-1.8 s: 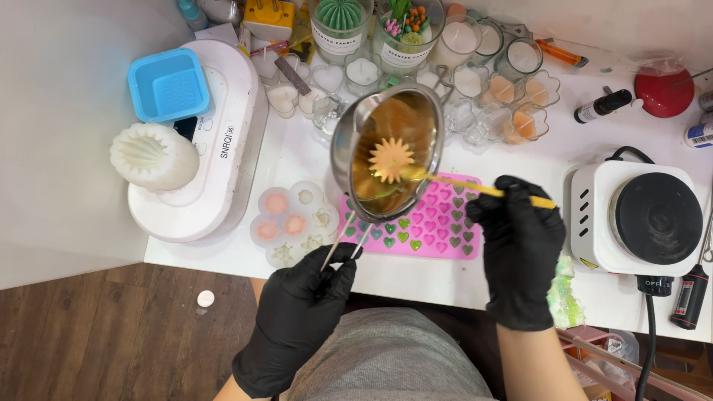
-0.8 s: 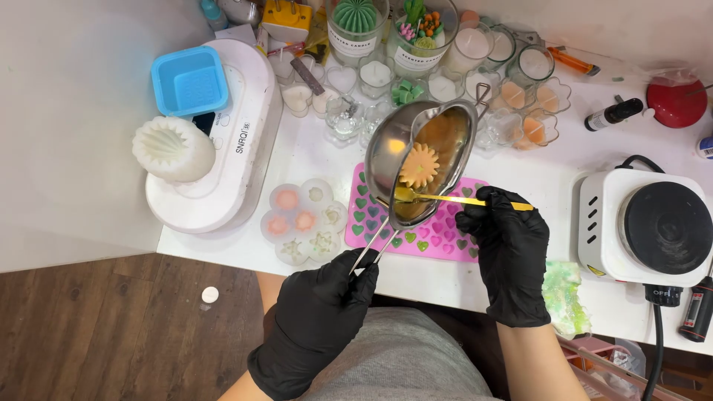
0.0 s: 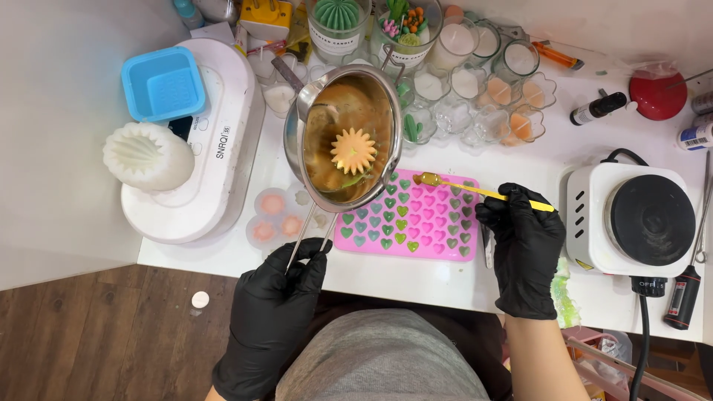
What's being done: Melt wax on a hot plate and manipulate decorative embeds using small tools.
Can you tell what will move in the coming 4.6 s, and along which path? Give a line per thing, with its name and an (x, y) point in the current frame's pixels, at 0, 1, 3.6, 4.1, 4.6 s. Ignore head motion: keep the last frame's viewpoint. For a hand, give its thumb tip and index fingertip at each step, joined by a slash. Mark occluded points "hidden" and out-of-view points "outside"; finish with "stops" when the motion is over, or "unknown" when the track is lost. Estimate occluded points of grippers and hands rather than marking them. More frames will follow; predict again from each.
steel melting pot with wire handle: (345, 138) (379, 143) outside stops
long gold spoon: (483, 193) (504, 185) outside outside outside
left hand: (321, 266)/(318, 245) (344, 264)/(348, 246) unknown
right hand: (517, 197)/(507, 192) (550, 196)/(536, 186) outside outside outside

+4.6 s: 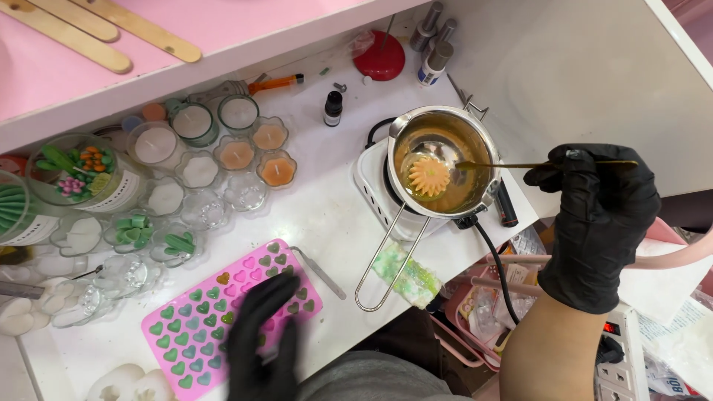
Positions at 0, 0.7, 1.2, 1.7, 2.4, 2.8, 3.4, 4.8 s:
steel melting pot with wire handle: (443, 163) (446, 174) stops
long gold spoon: (544, 165) (533, 168) (524, 185) (521, 203) (519, 203) (515, 203) (521, 193) (519, 202)
right hand: (572, 165)/(571, 164) (553, 181)/(558, 163) (542, 183)/(535, 176) (531, 193)/(528, 191) (528, 202)/(527, 192) (533, 195)/(529, 189) (531, 200)/(531, 187) (533, 191)/(531, 187)

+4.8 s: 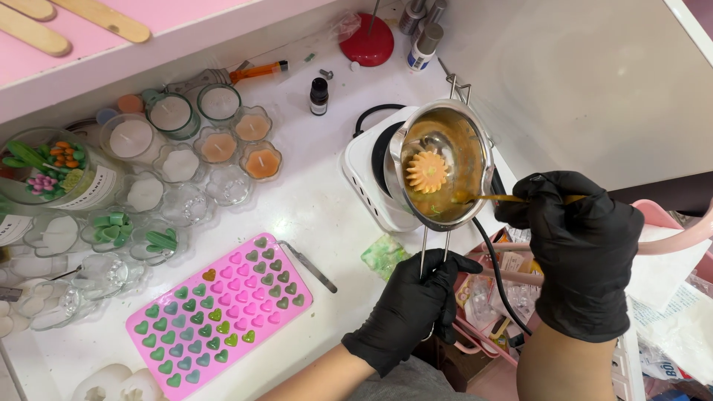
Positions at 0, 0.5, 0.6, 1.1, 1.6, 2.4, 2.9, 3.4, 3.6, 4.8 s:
steel melting pot with wire handle: (441, 166) (440, 159) (442, 161) (447, 141) stops
long gold spoon: (518, 198) (503, 206) (489, 196) (509, 205) (486, 241) stops
curved metal tweezers: (309, 265) (309, 265) (309, 265) (309, 265) (309, 265) (309, 251) (306, 245) (302, 236) (308, 229) (235, 309)
left hand: (453, 263)/(476, 273) (433, 260)/(460, 267) (429, 265)/(457, 271) (295, 288)/(333, 273) (194, 378)/(239, 357) (226, 387)/(266, 373) (244, 385)/(273, 377) (246, 388)/(272, 376) (242, 388)/(267, 369) outside
right hand: (534, 188)/(531, 183) (512, 204)/(503, 193) (507, 198)/(497, 184) (545, 174)/(541, 168) (514, 292)/(503, 272) (339, 251)/(340, 247) (335, 245)/(335, 239) (326, 236)/(332, 230) (329, 232)/(336, 232) (248, 287)/(245, 280)

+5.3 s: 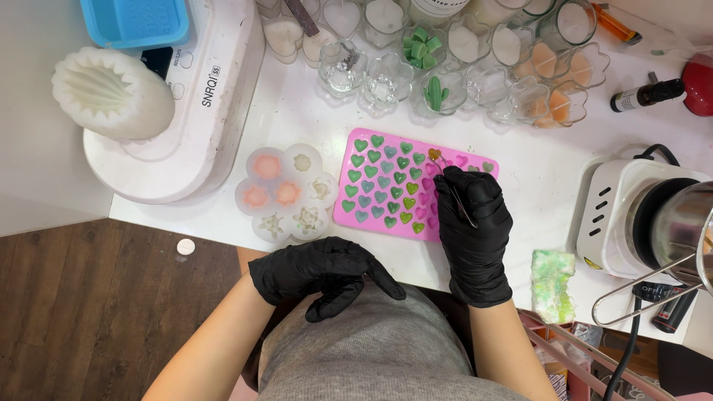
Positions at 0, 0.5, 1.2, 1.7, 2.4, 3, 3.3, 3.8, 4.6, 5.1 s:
curved metal tweezers: (456, 194) (460, 193) (468, 192) (472, 192) (460, 303) (494, 341) (529, 289) (556, 171) stops
left hand: (365, 261)/(393, 294) (367, 261)/(395, 294) (369, 258)/(396, 295) (370, 258)/(397, 296) (385, 267)/(383, 292) (404, 277)/(405, 296) (398, 277)/(407, 281) (375, 235)/(386, 216) (354, 145)/(370, 128) (581, 272)/(602, 262)
right hand: (441, 184)/(449, 177) (447, 183)/(457, 175) (455, 184)/(464, 176) (458, 183)/(471, 175) (408, 292)/(414, 271) (472, 328)/(479, 315) (509, 306)/(522, 282) (502, 276)/(531, 243) outside outside

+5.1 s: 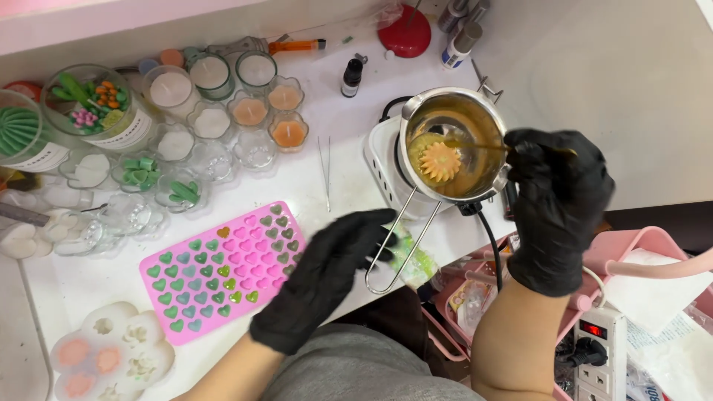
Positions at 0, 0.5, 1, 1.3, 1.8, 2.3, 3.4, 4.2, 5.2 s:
long gold spoon: (504, 148) (533, 167) (507, 157) (532, 158) (506, 165) (521, 146) (483, 142) (483, 139) (496, 129)
left hand: (373, 237)/(389, 215) (434, 244)/(452, 230) (431, 241)/(449, 228) (438, 239)/(449, 226) (438, 244)/(448, 227) (434, 241)/(446, 229) (377, 242)/(388, 226) (372, 233)/(386, 223) (373, 237)/(388, 225)
right hand: (526, 150)/(522, 152) (533, 172)/(528, 176) (527, 166)/(521, 172) (579, 157)/(565, 155) (549, 165)/(535, 159) (567, 146)/(555, 143) (516, 147)/(506, 144) (501, 120)/(488, 122) (510, 118)/(501, 119)

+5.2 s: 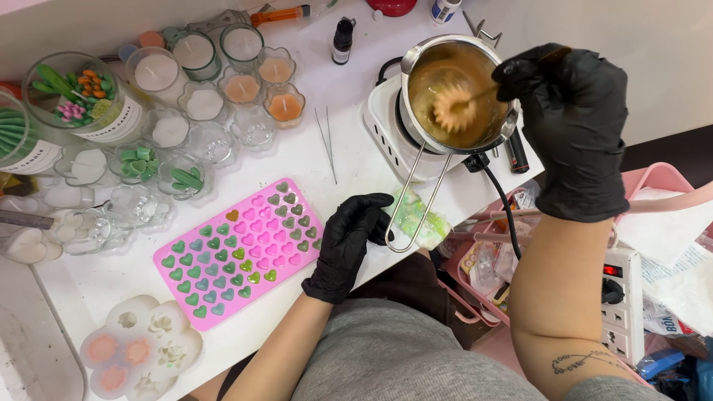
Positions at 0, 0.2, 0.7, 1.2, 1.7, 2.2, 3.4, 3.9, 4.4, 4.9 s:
long gold spoon: (507, 81) (496, 85) (531, 91) (517, 96) (500, 97) (500, 96) (501, 90) (513, 81) (556, 93) (537, 104)
left hand: (374, 214)/(389, 201) (374, 215)/(388, 200) (375, 215)/(389, 200) (376, 216)/(390, 201) (376, 219)/(389, 201) (376, 223)/(389, 202) (377, 226)/(389, 203) (377, 223)/(389, 203) (395, 203)/(433, 206) (429, 218)/(458, 216)
right hand: (515, 71)/(506, 73) (507, 78)/(496, 79) (546, 79)/(545, 78) (537, 81)/(535, 82) (518, 92)/(512, 87) (510, 86)/(499, 88) (506, 78)/(500, 91) (517, 76)/(507, 83) (573, 85)/(571, 81) (574, 90)/(570, 89)

